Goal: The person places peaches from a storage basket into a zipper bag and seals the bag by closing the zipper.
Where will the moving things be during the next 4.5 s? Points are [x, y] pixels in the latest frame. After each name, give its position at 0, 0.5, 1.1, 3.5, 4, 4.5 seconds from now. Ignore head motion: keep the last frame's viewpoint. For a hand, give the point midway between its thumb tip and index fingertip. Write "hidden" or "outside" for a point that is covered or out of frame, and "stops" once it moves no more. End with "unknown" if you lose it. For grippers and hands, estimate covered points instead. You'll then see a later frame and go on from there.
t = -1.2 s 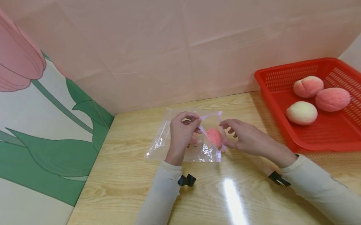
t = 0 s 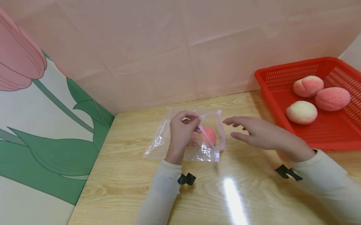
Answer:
cream and pink speckled peach: [302, 112] [302, 112] [302, 112] [303, 121] stops
right hand: [234, 130] [245, 121] [286, 109] [297, 124] unknown

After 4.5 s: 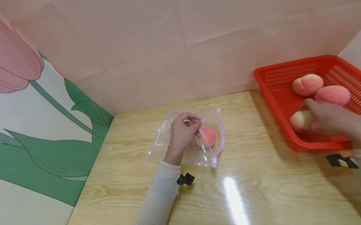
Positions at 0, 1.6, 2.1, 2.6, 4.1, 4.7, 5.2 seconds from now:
cream and pink speckled peach: [303, 121] [299, 120] [299, 119] [300, 119] [299, 108] stops
right hand: [302, 123] [293, 123] unknown

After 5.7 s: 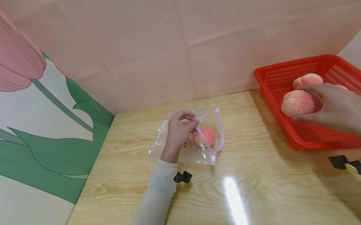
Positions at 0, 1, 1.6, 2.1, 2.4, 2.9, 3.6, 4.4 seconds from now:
cream and pink speckled peach: [297, 104] [284, 107] [258, 117] [236, 131] [229, 134] [226, 135] [223, 135] [218, 139]
right hand: [301, 103] [287, 106] [261, 118] [241, 131] [234, 135] [231, 136] [228, 135] [223, 140]

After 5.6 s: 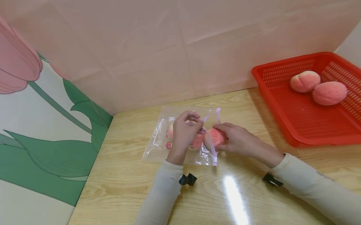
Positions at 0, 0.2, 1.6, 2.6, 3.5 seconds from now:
cream and pink speckled peach: [214, 139] [215, 139] [209, 141] [204, 142] [198, 142]
left hand: [208, 121] [207, 120] [209, 121] [206, 119] [202, 117]

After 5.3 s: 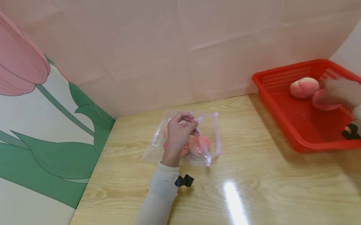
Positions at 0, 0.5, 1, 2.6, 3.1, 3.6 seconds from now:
deep pink peach: hidden hidden [301, 107] hidden hidden [293, 106]

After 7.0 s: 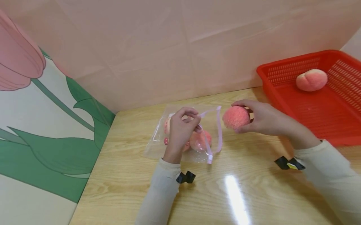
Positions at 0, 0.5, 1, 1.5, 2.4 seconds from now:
deep pink peach: [236, 119] [229, 129] [224, 137] [221, 134] [220, 134]
right hand: [240, 119] [233, 131] [228, 138] [225, 136] [225, 135]

